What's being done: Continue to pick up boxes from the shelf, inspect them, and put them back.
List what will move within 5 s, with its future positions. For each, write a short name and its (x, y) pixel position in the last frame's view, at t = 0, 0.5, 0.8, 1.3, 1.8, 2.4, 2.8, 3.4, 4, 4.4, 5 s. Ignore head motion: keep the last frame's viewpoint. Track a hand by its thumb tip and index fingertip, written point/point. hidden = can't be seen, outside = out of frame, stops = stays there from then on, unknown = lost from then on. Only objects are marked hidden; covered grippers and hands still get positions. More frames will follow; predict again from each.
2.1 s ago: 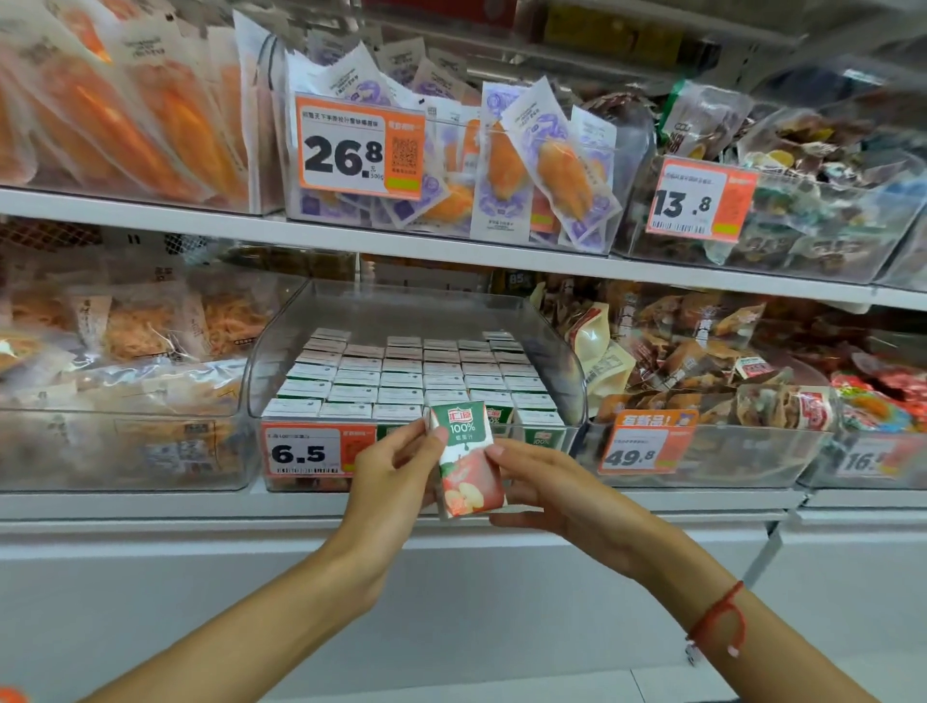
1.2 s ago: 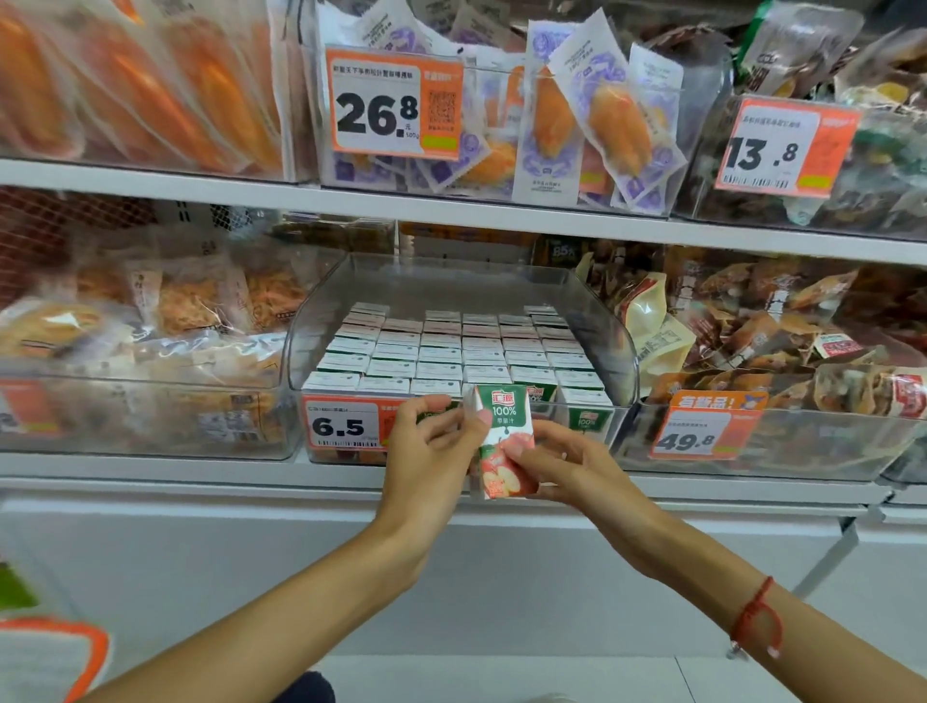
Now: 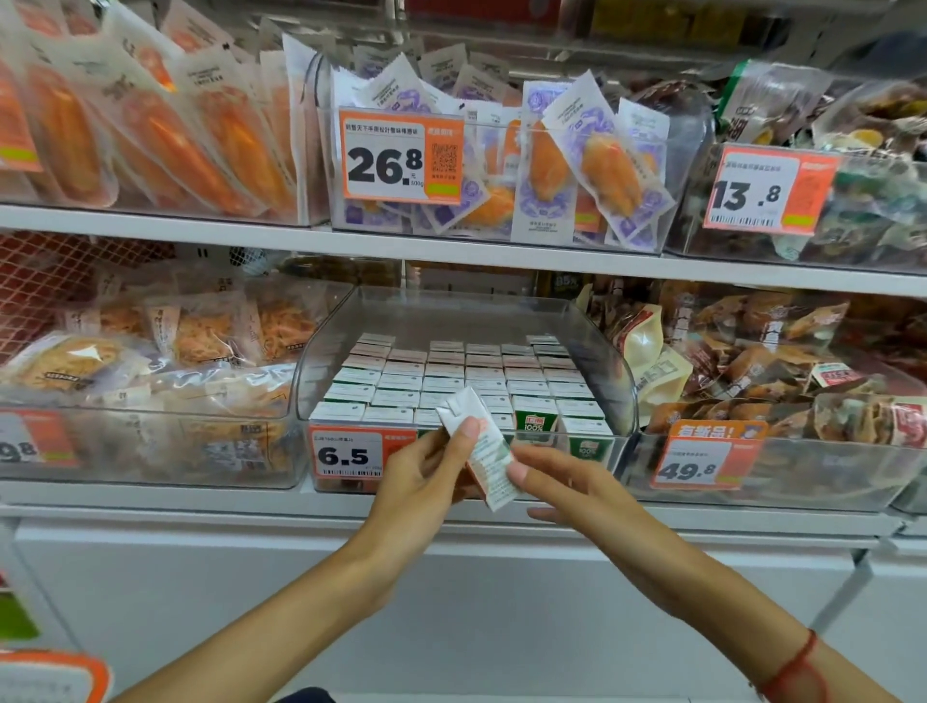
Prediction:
green and white apple juice carton: (482, 448) (503, 461) (491, 460) (529, 447) (532, 442) (495, 473) (510, 473) (515, 444) (508, 464) (503, 458) (529, 442)
left hand: (472, 426)/(491, 425) (490, 449)/(494, 450) (463, 440)/(487, 450) (510, 469)/(510, 410) (511, 466)/(512, 403) (473, 444)/(478, 425) (482, 448)/(493, 469) (497, 442)/(477, 398) (466, 429)/(494, 453) (483, 455)/(475, 426) (500, 454)/(481, 407)
right hand: (505, 471)/(491, 452) (498, 500)/(517, 449) (541, 463)/(513, 460) (551, 460)/(541, 402) (557, 463)/(557, 405) (519, 499)/(505, 434) (542, 455)/(524, 474) (536, 464)/(518, 432) (534, 493)/(521, 437) (537, 453)/(523, 421) (587, 406)/(572, 396)

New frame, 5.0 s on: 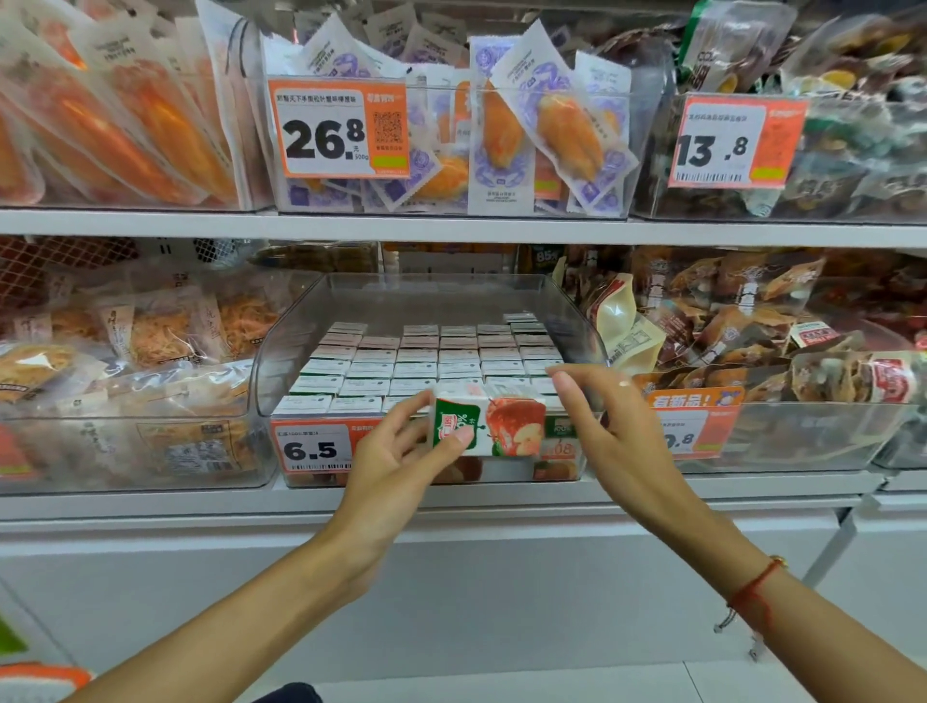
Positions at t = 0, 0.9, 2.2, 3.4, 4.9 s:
green and white apple juice carton: (488, 422) (537, 364) (515, 416) stops
green and white apple juice carton: (507, 383) (507, 383) (507, 383) (500, 374) (498, 476)
left hand: (466, 436)/(445, 389) (512, 367)/(522, 321) (515, 385)/(521, 378) (475, 326)/(482, 324) (493, 448)/(496, 439)
right hand: (554, 381)/(542, 372) (590, 393)/(600, 344) (562, 420)/(558, 395) (575, 401)/(566, 370) (527, 424)/(489, 445)

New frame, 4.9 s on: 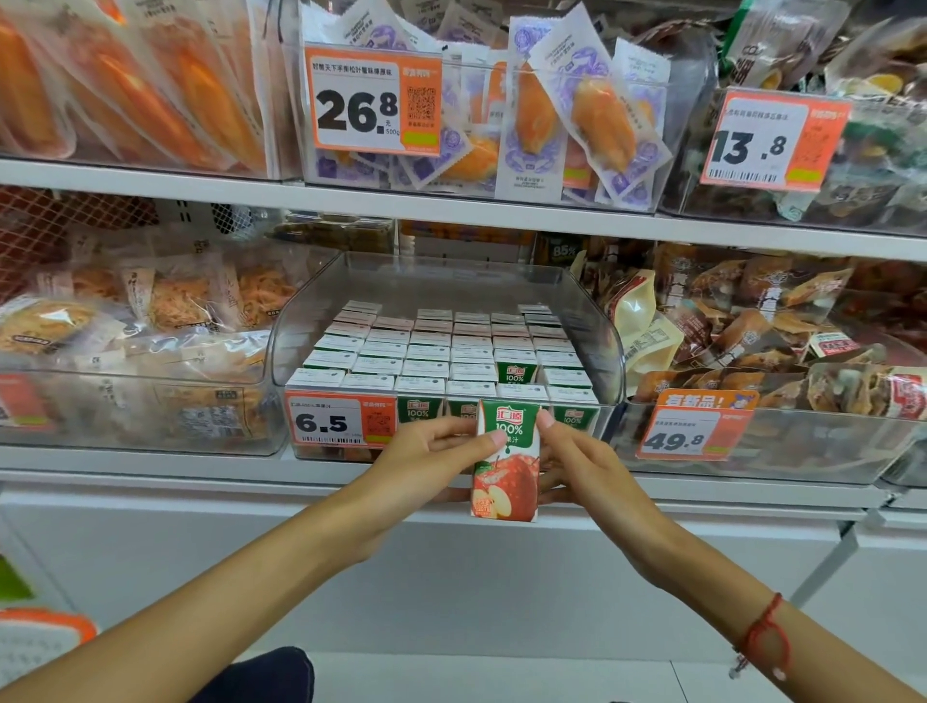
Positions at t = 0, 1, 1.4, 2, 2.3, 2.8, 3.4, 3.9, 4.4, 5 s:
green and white apple juice carton: (507, 461) (491, 424) (489, 426) (501, 417) (492, 414) (494, 444) (519, 425) (508, 421) (480, 426) (485, 386)
left hand: (505, 433)/(507, 426) (480, 392)/(486, 401) (484, 401)/(491, 390) (471, 403)/(481, 393) (482, 400)/(489, 398) (481, 411)/(491, 434) (496, 457)/(504, 372) (497, 412)/(495, 365) (461, 385)/(472, 398) (487, 388)/(451, 335)
right hand: (540, 412)/(500, 430) (487, 461)/(506, 421) (508, 449)/(504, 419) (493, 459)/(512, 415) (484, 460)/(505, 404) (518, 420)/(499, 426) (539, 464)/(530, 397) (524, 457)/(538, 354) (512, 434)/(499, 399) (520, 407)/(495, 394)

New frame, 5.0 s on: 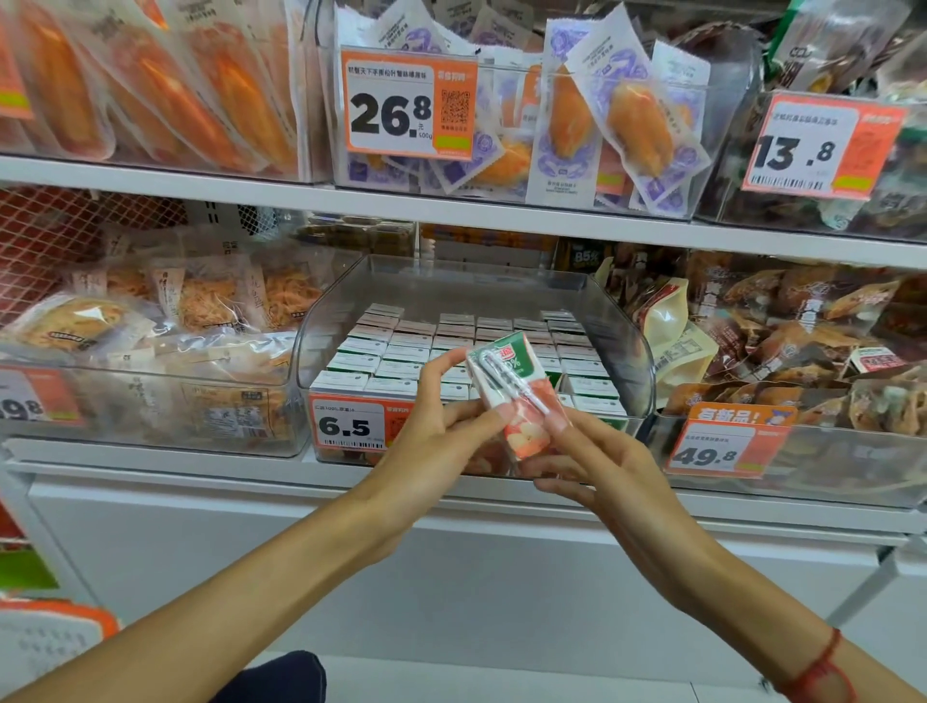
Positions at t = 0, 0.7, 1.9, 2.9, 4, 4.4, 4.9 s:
green and white apple juice carton: (519, 396) (509, 421) (506, 334) (552, 385) stops
green and white apple juice carton: (542, 374) (542, 374) (542, 374) (542, 374) (537, 367) (542, 333) (541, 375)
left hand: (516, 397)/(480, 342) (501, 398)/(520, 410) (500, 341)/(481, 295) (545, 383)/(556, 374) (546, 373)/(537, 361) (549, 301)/(538, 294) (521, 308)/(518, 322)
right hand: (552, 418)/(523, 402) (505, 491)/(512, 411) (607, 393)/(632, 344) (603, 402)/(608, 394) (581, 425)/(575, 409) (581, 428)/(577, 408) (593, 342)/(567, 344)

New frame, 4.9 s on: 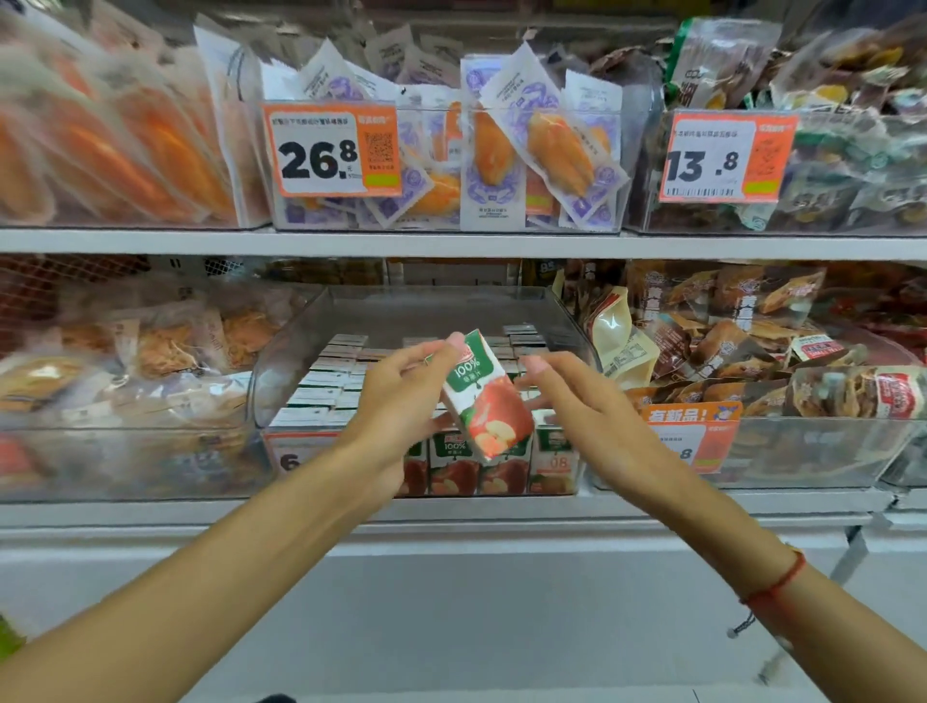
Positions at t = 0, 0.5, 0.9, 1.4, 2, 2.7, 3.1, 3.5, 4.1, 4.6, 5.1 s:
green and white apple juice carton: (485, 396) (474, 469) (472, 480) (452, 452) (459, 442) (461, 444) (477, 438) (487, 448) (451, 438) (474, 445) (469, 436)
left hand: (459, 333)/(462, 345) (466, 440)/(476, 429) (466, 448)/(470, 438) (440, 427)/(441, 408) (440, 404)/(463, 403) (452, 425)/(459, 405) (473, 473)/(466, 405) (483, 472)/(480, 410) (434, 419)/(432, 378) (444, 427)/(464, 447) (452, 435)/(439, 407)
right hand: (527, 361)/(509, 363) (488, 426)/(472, 442) (495, 422)/(474, 452) (456, 492)/(473, 444) (470, 466)/(456, 441) (495, 432)/(477, 397) (499, 468)/(490, 405) (509, 478)/(502, 414) (481, 499)/(460, 411) (505, 432)/(486, 437) (504, 427)/(479, 425)

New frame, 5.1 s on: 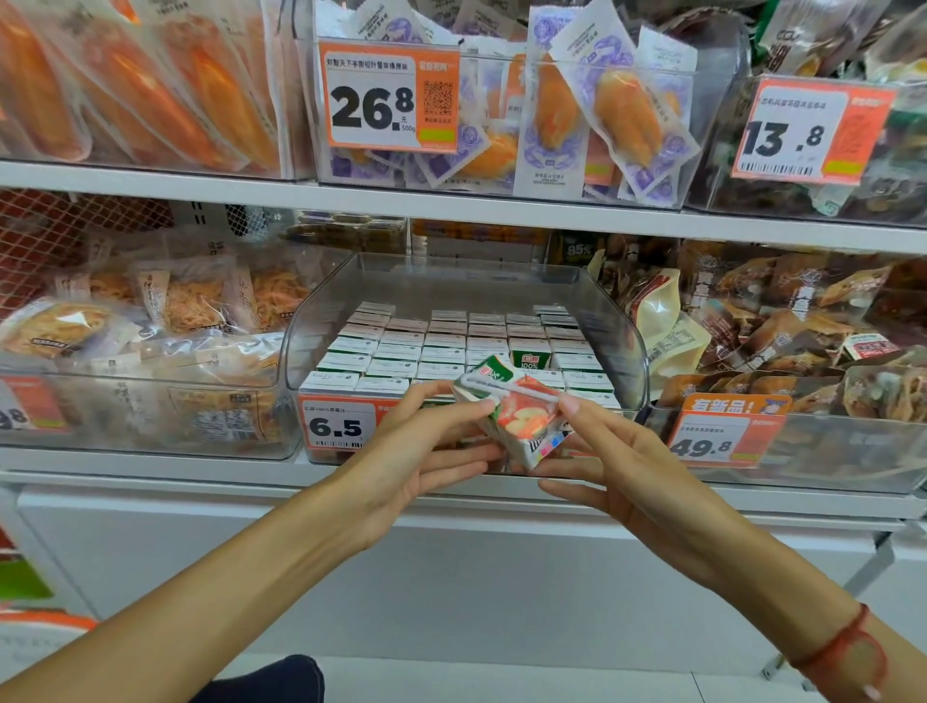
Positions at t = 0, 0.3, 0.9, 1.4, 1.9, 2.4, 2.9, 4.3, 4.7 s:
green and white apple juice carton: (516, 410) (529, 398) (480, 396) (529, 323) (540, 339) (537, 361) stops
green and white apple juice carton: (530, 355) (530, 355) (530, 355) (530, 355) (530, 355) (530, 355) (528, 346) (516, 456) (503, 447)
left hand: (501, 407)/(481, 380) (508, 406)/(492, 355) (471, 383)/(464, 387) (534, 316)/(510, 292) (544, 347)/(554, 321) (540, 364)/(542, 358) (533, 351)/(530, 340) (517, 387)/(519, 402) (500, 417)/(505, 419)
right hand: (555, 402)/(523, 400) (541, 426)/(530, 394) (524, 441)/(523, 371) (617, 380)/(637, 335) (621, 381)/(630, 338) (619, 385)/(628, 348) (620, 386)/(628, 351) (532, 388)/(498, 425) (522, 397)/(493, 422)

